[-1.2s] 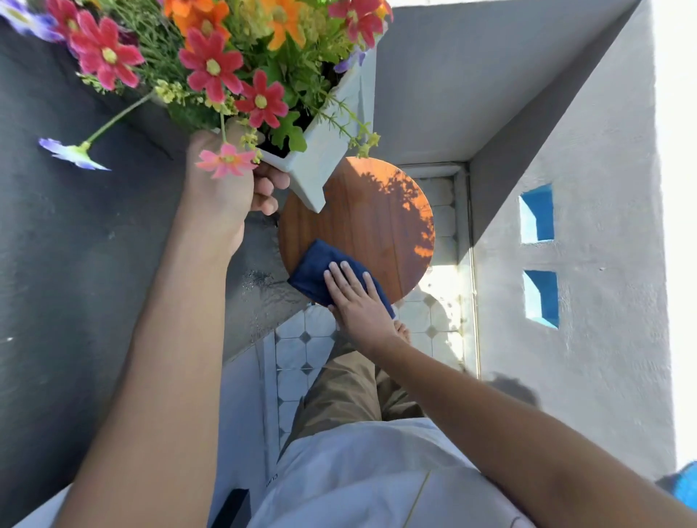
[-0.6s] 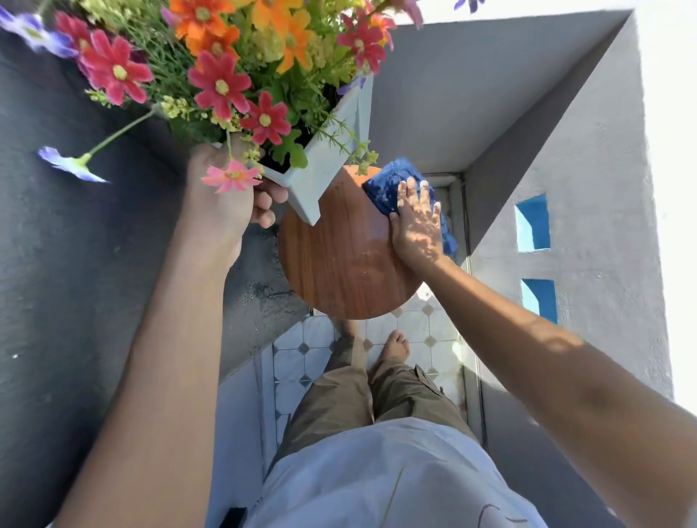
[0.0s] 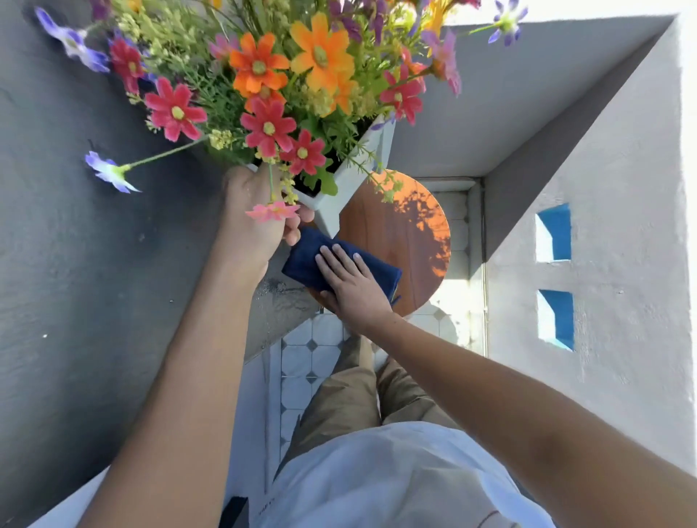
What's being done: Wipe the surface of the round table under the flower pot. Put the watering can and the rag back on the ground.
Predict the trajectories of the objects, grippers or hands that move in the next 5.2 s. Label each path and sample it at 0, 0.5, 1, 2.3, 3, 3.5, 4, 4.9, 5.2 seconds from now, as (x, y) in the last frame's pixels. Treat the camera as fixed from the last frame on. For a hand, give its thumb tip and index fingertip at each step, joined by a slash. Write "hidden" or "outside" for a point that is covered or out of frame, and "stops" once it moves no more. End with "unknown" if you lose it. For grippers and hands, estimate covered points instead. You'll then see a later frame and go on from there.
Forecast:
white planter with colorful flowers: (294, 114) (332, 172) (365, 200) (367, 211) (367, 211) (367, 211) (367, 211) (367, 211) hidden
dark blue rag: (340, 270) (389, 287) (442, 299) (635, 519) hidden outside outside (500, 312) (480, 305)
blue plastic watering can: outside outside outside outside outside outside outside (459, 282) (459, 269)
left hand: (272, 175)/(298, 190) (336, 234)/(348, 252) (391, 272)/(412, 277) (549, 395)/(544, 400) outside outside outside (451, 283)/(441, 282) (451, 267)/(442, 264)
right hand: (324, 290)/(322, 257) (397, 293)/(416, 265) (454, 308)/(470, 324) (687, 492)/(668, 498) unknown

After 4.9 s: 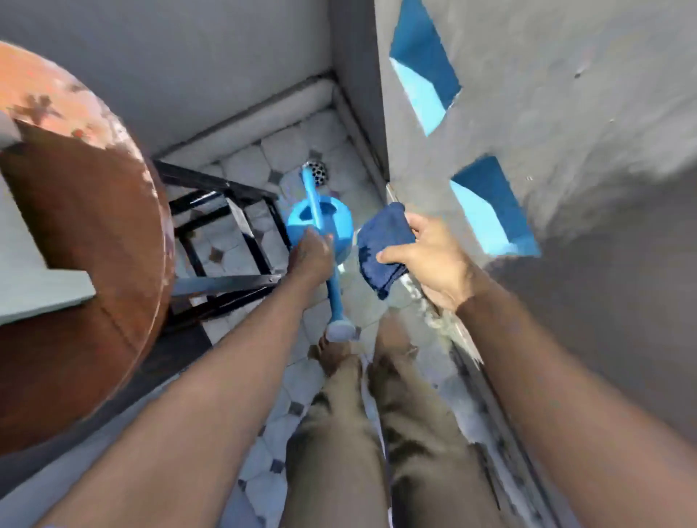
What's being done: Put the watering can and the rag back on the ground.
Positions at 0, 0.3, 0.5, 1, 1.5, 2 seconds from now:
dark blue rag: (384, 249) (380, 246) (373, 232) (353, 206) (327, 191) (330, 182)
blue plastic watering can: (320, 229) (330, 208) (331, 196) stops
left hand: (325, 234)/(316, 240) (335, 210)/(325, 213) (338, 197)/(329, 203) (323, 194)/(348, 213) (307, 207)/(301, 203) (332, 218)/(325, 210)
right hand: (374, 262)/(380, 241) (384, 248)/(384, 224) (379, 230)/(382, 209) (366, 212)/(348, 192) (361, 178)/(341, 169) (364, 209)/(359, 190)

